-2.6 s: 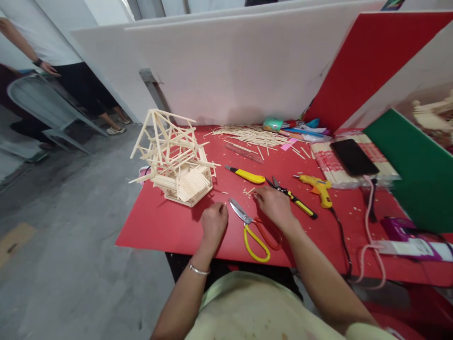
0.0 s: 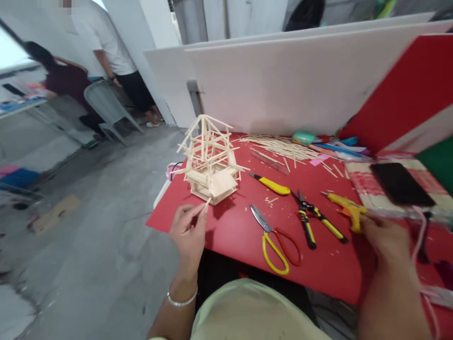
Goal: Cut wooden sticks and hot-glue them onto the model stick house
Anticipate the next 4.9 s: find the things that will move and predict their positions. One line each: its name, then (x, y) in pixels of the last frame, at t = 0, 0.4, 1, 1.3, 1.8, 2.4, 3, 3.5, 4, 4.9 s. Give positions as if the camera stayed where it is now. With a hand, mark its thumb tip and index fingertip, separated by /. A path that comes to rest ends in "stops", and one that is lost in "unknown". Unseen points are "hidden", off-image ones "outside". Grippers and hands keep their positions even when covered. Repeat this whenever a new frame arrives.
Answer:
yellow hot glue gun: hidden hidden hidden (251, 172) (238, 174) (238, 176) stops
short wooden stick: (207, 203) (202, 202) (199, 198) (199, 197) (200, 193) (203, 192) (203, 193) stops
left hand: (205, 208)/(204, 203) (199, 207)/(199, 203) (198, 203)/(198, 199) (197, 203)/(199, 198) (199, 200)/(200, 195) (202, 199)/(203, 195) (203, 199)/(204, 195) (204, 201)/(205, 196) stops

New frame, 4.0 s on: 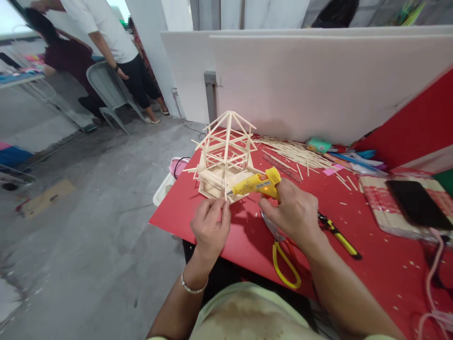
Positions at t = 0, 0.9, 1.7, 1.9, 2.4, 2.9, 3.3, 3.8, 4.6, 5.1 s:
yellow hot glue gun: (259, 183) (257, 183) (257, 182) (259, 181) (259, 180) (257, 173) (266, 174) (259, 177) (287, 199) (264, 216)
short wooden stick: (226, 197) (225, 197) (226, 197) (226, 197) (226, 197) (214, 199) (212, 203) (218, 210) (223, 230) (216, 233)
left hand: (225, 206)/(226, 199) (224, 205)/(226, 198) (226, 207)/(225, 198) (226, 207)/(226, 198) (225, 208)/(225, 198) (212, 208)/(214, 202) (209, 211)/(213, 207) (216, 215)/(217, 229) (223, 233)/(222, 244) (213, 237)/(214, 248)
right hand: (266, 194)/(275, 191) (266, 195)/(272, 190) (264, 193)/(272, 190) (264, 192)/(272, 189) (264, 192)/(272, 188) (254, 188)/(274, 183) (268, 190)/(289, 202) (267, 190)/(272, 183) (286, 211)/(290, 210) (264, 228)/(270, 223)

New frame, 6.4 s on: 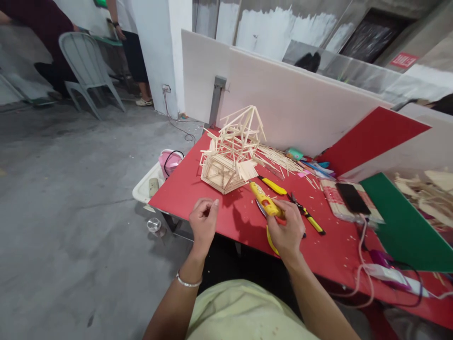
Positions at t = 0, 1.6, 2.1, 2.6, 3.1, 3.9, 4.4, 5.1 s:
yellow hot glue gun: (266, 201) (303, 190) (335, 199) (321, 214) (330, 209) (334, 215) stops
short wooden stick: (218, 199) (261, 196) (259, 199) (259, 206) (259, 203) (245, 201) (264, 203) (271, 202)
tiny wooden stick offcut: hidden (256, 200) (256, 200) (256, 200) (256, 200) (256, 201) (269, 205) (284, 212)
left hand: (217, 201)/(217, 214) (264, 197)/(263, 196) (262, 201)/(258, 205) (260, 207)/(259, 213) (262, 204)/(262, 207) (248, 203)/(249, 206) (269, 201)/(265, 206) (276, 203)/(270, 204)
right hand: (271, 210)/(273, 201) (306, 200)/(310, 208) (338, 207)/(332, 214) (330, 219)/(322, 223) (337, 214)/(333, 220) (258, 200)/(257, 202) (272, 205)/(266, 202) (287, 215)/(279, 209)

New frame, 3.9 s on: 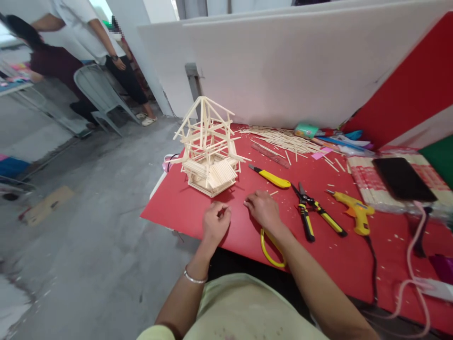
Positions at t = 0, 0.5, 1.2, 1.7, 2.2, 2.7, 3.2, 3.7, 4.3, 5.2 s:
short wooden stick: (226, 208) (241, 211) (250, 209) (245, 206) (250, 207) (247, 206) (246, 203) (224, 208) (214, 201) (220, 206)
tiny wooden stick offcut: (245, 203) (246, 213) (266, 219) (266, 225) hidden hidden hidden hidden hidden hidden
small cut wooden piece: hidden (271, 193) (271, 193) (271, 193) (271, 193) (268, 194) (252, 204) (229, 211) (216, 201) (223, 211)
left hand: (230, 209)/(231, 212) (244, 210)/(244, 213) (254, 211)/(251, 211) (248, 208)/(245, 209) (253, 210)/(251, 212) (249, 209)/(252, 207) (248, 202)/(247, 207) (228, 206)/(225, 212) (213, 199)/(216, 206) (219, 204)/(220, 207)
right hand: (247, 202)/(248, 203) (249, 214)/(244, 209) (270, 223)/(263, 216) (273, 238)/(268, 220) (278, 218)/(276, 213) (269, 193)/(270, 194) (257, 206)/(253, 204) (237, 216)/(228, 212) (222, 207)/(218, 202) (230, 217)/(221, 209)

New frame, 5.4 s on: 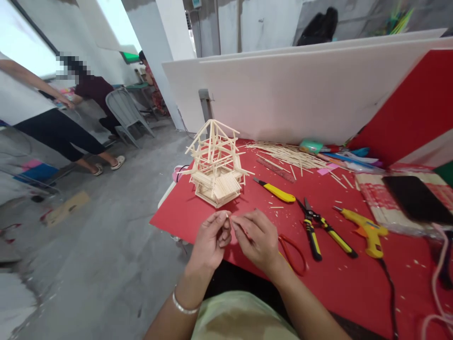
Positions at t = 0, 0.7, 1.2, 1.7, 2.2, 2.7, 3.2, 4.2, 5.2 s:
short wooden stick: (226, 214) (219, 211) (216, 209) (216, 214) (233, 224) hidden hidden (263, 198) (267, 239)
small cut wooden piece: (231, 219) (221, 212) (219, 211) (219, 214) hidden hidden hidden hidden hidden
left hand: (226, 214)/(228, 216) (220, 209)/(219, 219) (217, 207)/(215, 215) (217, 209)/(215, 214) (235, 216)/(234, 215) (244, 216)/(242, 212) (255, 206)/(265, 202) (265, 199)/(263, 192) (263, 239)/(263, 240)
right hand: (238, 229)/(231, 219) (228, 221)/(220, 211) (225, 219)/(219, 211) (227, 222)/(221, 213) (287, 209)/(284, 208) (278, 211)/(278, 212) (283, 200)/(283, 201) (269, 188)/(264, 190) (305, 239)/(299, 232)

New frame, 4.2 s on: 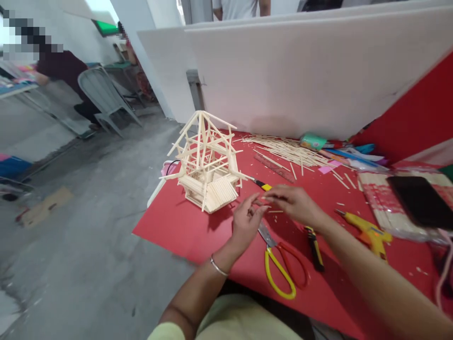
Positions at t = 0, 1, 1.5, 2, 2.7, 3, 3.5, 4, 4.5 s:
yellow hot glue gun: (369, 231) (369, 231) hidden hidden (247, 188) (246, 179) (242, 178) (238, 181) (235, 183)
short wooden stick: (263, 206) (270, 265) (199, 225) (191, 218) (192, 211) (193, 210) (198, 211) stops
left hand: (265, 208)/(263, 198) (265, 266)/(265, 266) (197, 231)/(197, 223) (192, 223)/(190, 216) (191, 218)/(190, 211) (191, 218)/(190, 211) (195, 219)/(196, 212) stops
right hand: (270, 194)/(264, 195) (316, 264)/(307, 251) unknown

